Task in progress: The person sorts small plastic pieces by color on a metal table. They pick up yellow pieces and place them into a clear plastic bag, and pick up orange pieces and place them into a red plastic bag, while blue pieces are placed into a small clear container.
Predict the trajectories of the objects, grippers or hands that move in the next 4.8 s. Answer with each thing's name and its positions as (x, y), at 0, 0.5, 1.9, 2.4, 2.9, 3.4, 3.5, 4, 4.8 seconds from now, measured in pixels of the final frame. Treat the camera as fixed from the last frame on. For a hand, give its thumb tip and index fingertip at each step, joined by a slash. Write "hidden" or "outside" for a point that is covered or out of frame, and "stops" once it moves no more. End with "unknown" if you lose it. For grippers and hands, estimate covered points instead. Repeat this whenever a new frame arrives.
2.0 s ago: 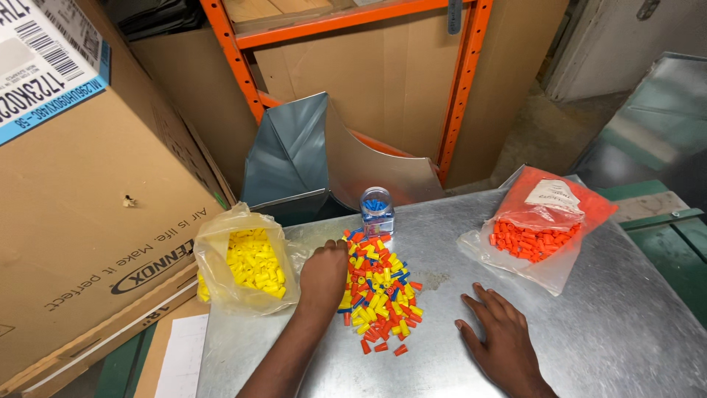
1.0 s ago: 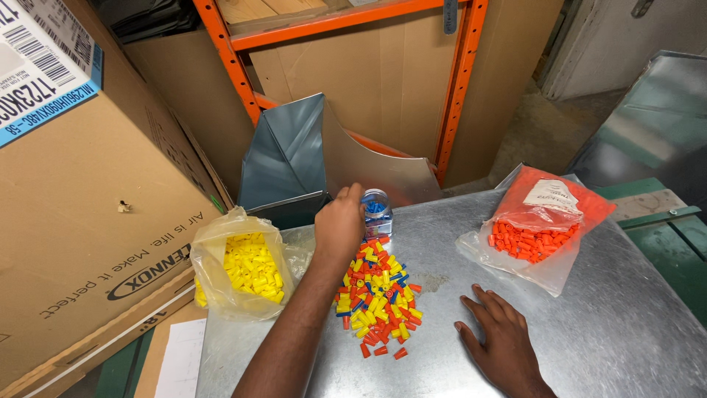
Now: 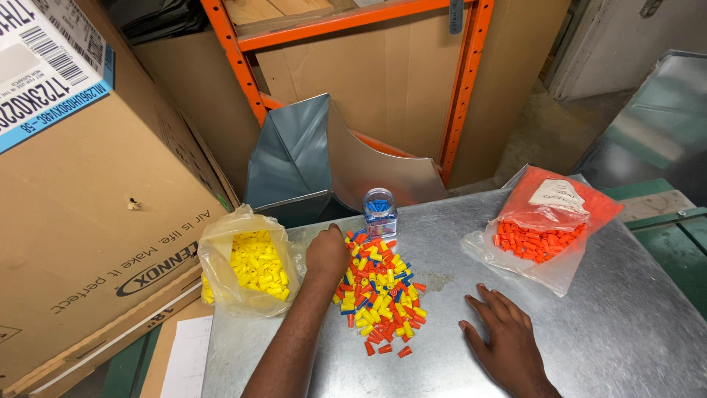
orange plastic wire connector: hidden hidden hidden hidden hidden hidden hidden (351, 246) (508, 254)
left hand: (350, 253)/(339, 238) (486, 266)/(480, 262) (355, 236)/(349, 231) (402, 234)/(413, 241) (525, 257)/(534, 236) (358, 225)/(358, 226) (357, 229)/(356, 229) (355, 248)/(354, 239) (505, 261)/(501, 255)

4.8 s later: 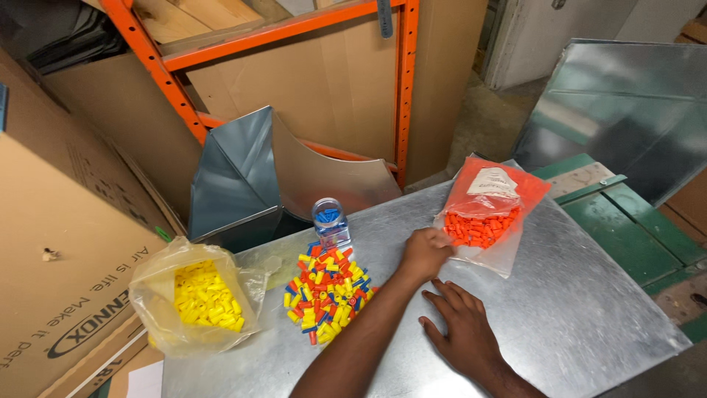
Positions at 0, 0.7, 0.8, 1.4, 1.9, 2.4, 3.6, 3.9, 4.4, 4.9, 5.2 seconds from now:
left hand: (452, 250)/(448, 244) (324, 251)/(317, 244) (324, 255)/(315, 247) (354, 256)/(351, 252) (451, 244)/(444, 224) (315, 244)/(307, 238) (470, 239)/(460, 227) (390, 243)/(396, 245) (318, 254)/(307, 244) (360, 264)/(354, 266) (453, 246)/(450, 230)

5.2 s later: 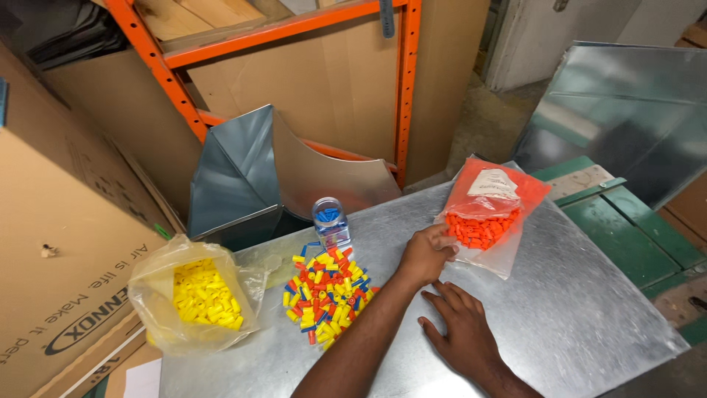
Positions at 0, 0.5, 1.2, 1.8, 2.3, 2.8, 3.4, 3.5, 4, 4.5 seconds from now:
orange plastic wire connector: hidden hidden hidden hidden (352, 251) (369, 242) (394, 228) (402, 232) hidden hidden
left hand: (452, 247)/(449, 231) (345, 250)/(340, 255) (341, 261)/(334, 246) (355, 248)/(348, 241) (471, 236)/(466, 217) (354, 257)/(359, 241) (388, 222)/(392, 218) (395, 225)/(398, 222) (462, 239)/(465, 230) (338, 266)/(333, 247)

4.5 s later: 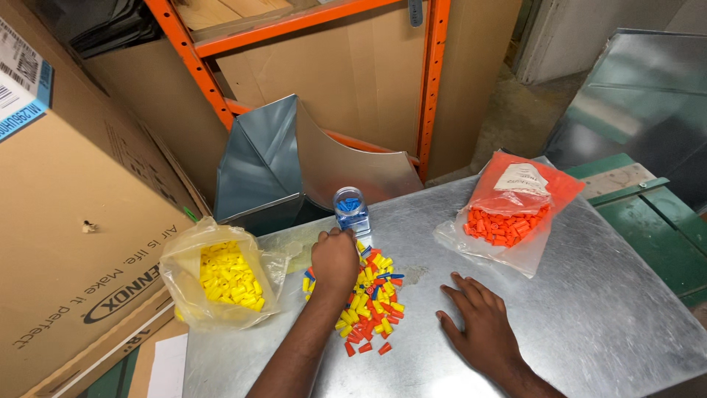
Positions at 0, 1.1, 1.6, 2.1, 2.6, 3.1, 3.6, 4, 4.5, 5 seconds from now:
yellow plastic wire connector: hidden hidden hidden hidden hidden hidden hidden (318, 240) (198, 260) hidden
left hand: (357, 256)/(352, 237) (486, 235)/(482, 218) (355, 252)/(355, 244) (347, 257)/(343, 247) (256, 264)/(246, 251) (334, 259)/(324, 243) (328, 259)/(320, 242) (324, 256)/(316, 235) (209, 262)/(201, 244) (336, 243)/(327, 225)

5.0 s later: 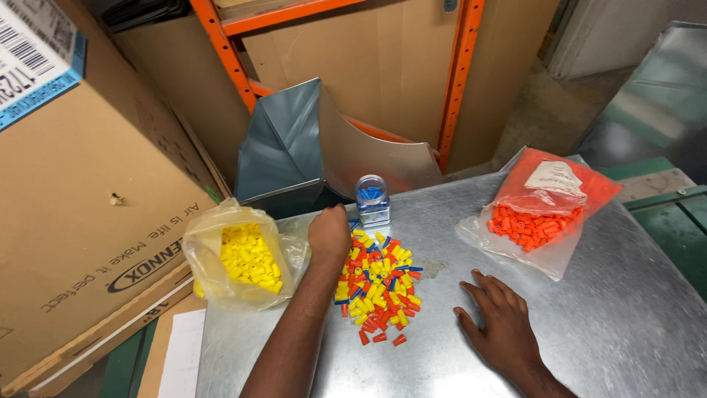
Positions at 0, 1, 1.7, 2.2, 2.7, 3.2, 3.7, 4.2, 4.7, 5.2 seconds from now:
blue plastic wire connector: hidden hidden (358, 227) (356, 211) (354, 196) (351, 180) hidden hidden hidden hidden
left hand: (354, 231)/(346, 212) (349, 219)/(350, 216) (339, 189)/(340, 185) (352, 225)/(351, 223) (360, 225)/(354, 221) (344, 182)/(350, 178) (360, 236)/(356, 231) (325, 257)/(316, 248) (285, 234)/(288, 218) (349, 249)/(354, 229)

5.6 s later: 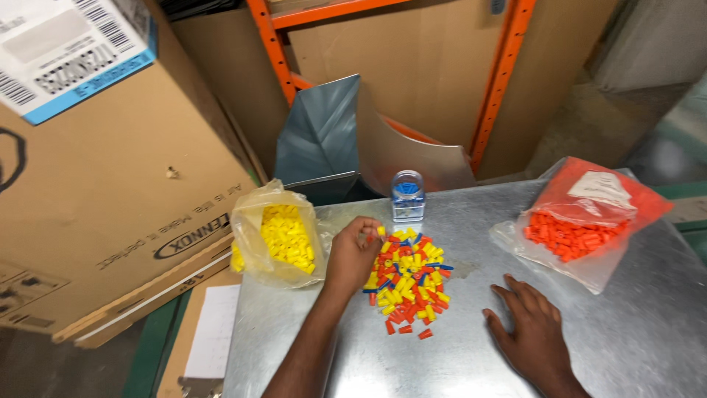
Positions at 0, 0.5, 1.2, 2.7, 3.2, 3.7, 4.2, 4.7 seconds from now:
left hand: (376, 233)/(379, 225) (307, 216)/(302, 199) (387, 234)/(381, 220) (395, 231)/(387, 224) (541, 238)/(542, 237) (441, 228)/(441, 231) (416, 248)/(417, 235) (314, 259)/(324, 243)

